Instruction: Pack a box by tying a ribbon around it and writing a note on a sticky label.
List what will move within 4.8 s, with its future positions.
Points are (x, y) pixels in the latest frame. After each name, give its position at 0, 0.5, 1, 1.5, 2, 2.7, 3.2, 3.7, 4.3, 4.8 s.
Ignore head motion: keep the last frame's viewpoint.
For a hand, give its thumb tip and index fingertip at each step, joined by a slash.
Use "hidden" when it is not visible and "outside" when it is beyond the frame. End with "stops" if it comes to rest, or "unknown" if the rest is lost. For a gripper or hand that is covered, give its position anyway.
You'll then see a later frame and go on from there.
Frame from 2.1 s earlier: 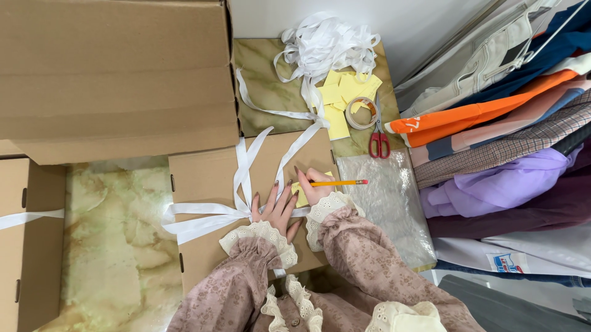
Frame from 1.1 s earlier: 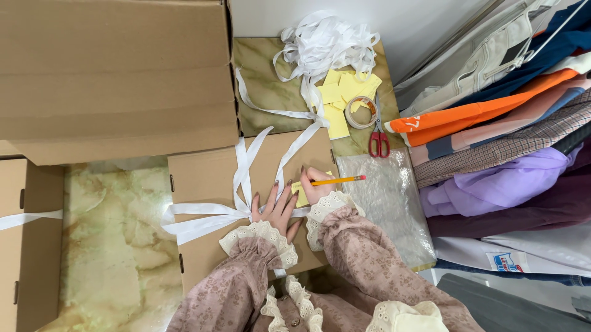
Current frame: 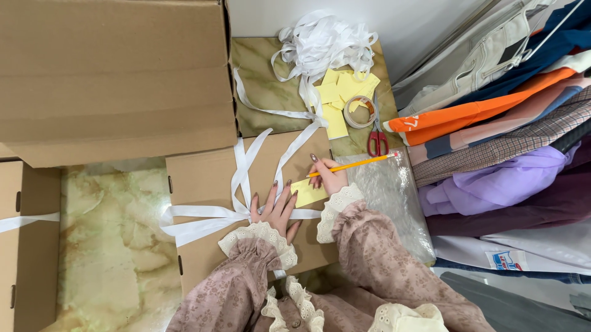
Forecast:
yellow pencil: (352, 165) (394, 162) (361, 173) (345, 176) (342, 178) (340, 178) (340, 177) (343, 178) stops
right hand: (313, 158)/(310, 172) (359, 143)/(351, 147) (320, 170)/(316, 180) (303, 170)/(310, 182) (301, 172)/(311, 182) (300, 173)/(312, 185) (300, 174)/(312, 186) (302, 172)/(313, 184) stops

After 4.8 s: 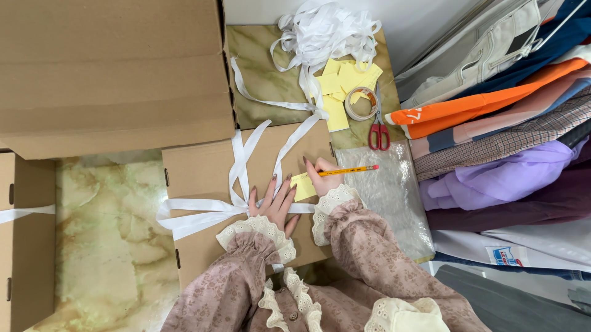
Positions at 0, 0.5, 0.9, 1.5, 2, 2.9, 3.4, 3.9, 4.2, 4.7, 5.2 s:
right hand: (306, 162)/(315, 177) (309, 161)/(317, 177) (309, 161)/(317, 177) (310, 161)/(312, 164) (310, 161)/(316, 173) (307, 162)/(318, 175) stops

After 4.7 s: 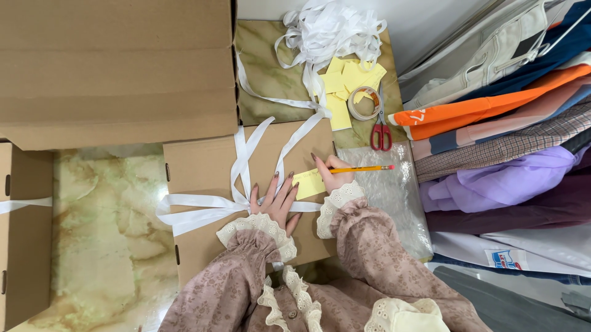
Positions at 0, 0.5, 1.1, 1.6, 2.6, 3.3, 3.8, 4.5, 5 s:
yellow pencil: (357, 169) (356, 167) (360, 169) (359, 168) (363, 167) (363, 167) (389, 159) (339, 185) (337, 184)
right hand: (317, 160)/(324, 174) (317, 159)/(325, 174) (318, 159)/(326, 173) (321, 158)/(327, 171) (324, 157)/(330, 172) (325, 156)/(331, 172) (346, 141)/(346, 156) (297, 170)/(300, 181) (296, 173)/(304, 185)

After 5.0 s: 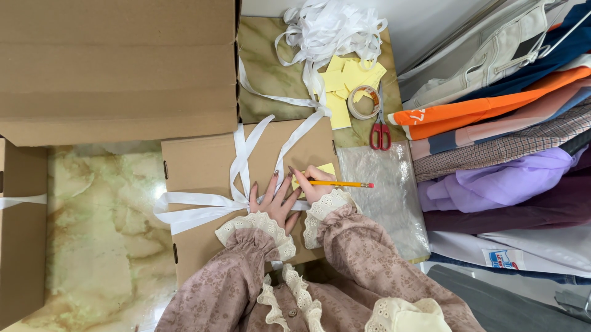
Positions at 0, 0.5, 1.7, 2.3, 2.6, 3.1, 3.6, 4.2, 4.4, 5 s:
right hand: (296, 172)/(304, 184) (295, 172)/(304, 185) (300, 170)/(308, 184) (305, 168)/(312, 185) (303, 168)/(311, 184) (305, 167)/(312, 185) (308, 167)/(314, 185) stops

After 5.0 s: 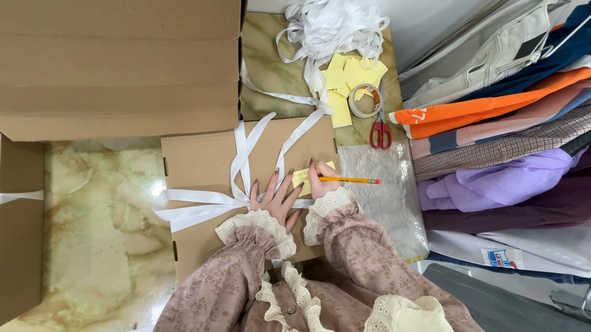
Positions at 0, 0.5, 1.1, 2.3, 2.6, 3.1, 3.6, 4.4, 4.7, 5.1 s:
yellow pencil: (347, 180) (351, 179) (351, 176) (356, 148) (350, 150) stops
yellow sticky note: (306, 181) (306, 181) (306, 181) (306, 181) (306, 181) (323, 184) (320, 192) (302, 208) stops
left hand: (300, 212)/(301, 187) (300, 212)/(301, 187) (300, 212)/(301, 187) (301, 212)/(304, 187) (300, 212)/(303, 187) (301, 213)/(304, 187) (296, 213)/(295, 188) (284, 218)/(281, 205) (286, 221)/(284, 203) (287, 221)/(283, 198)
right hand: (312, 165)/(317, 181) (312, 162)/(316, 180) (313, 160)/(316, 176) (352, 167)/(358, 171) (352, 156)/(358, 149) (323, 175)/(324, 162) (321, 180)/(322, 174) (305, 196)/(304, 190) (305, 200)/(305, 194) (310, 199)/(307, 188)

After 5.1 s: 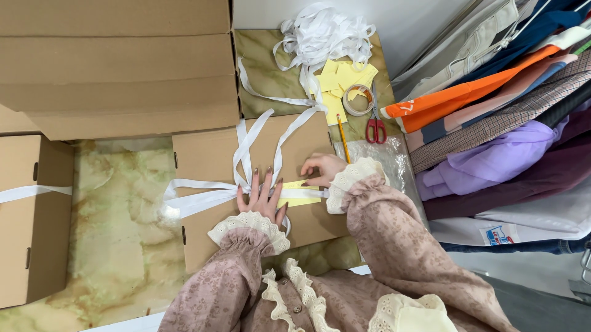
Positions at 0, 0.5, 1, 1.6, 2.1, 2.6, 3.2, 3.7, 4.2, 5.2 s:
yellow sticky note: (298, 193) (299, 193) (299, 193) (298, 209) (273, 265) (277, 318) outside outside outside outside
cardboard box tied with white ribbon: (258, 185) (258, 185) (262, 188) (259, 200) (230, 255) (236, 301) outside outside outside outside
left hand: (285, 204)/(280, 182) (269, 203)/(259, 173) (201, 241)/(188, 226) (201, 273)/(191, 239) outside/(125, 315) (157, 324)/(133, 301) outside outside outside outside
right hand: (307, 184)/(303, 174) (351, 171)/(357, 155) (329, 182)/(339, 177) (327, 200)/(331, 190) (314, 237)/(317, 225) outside/(318, 307) outside outside/(121, 300) outside/(9, 274) outside

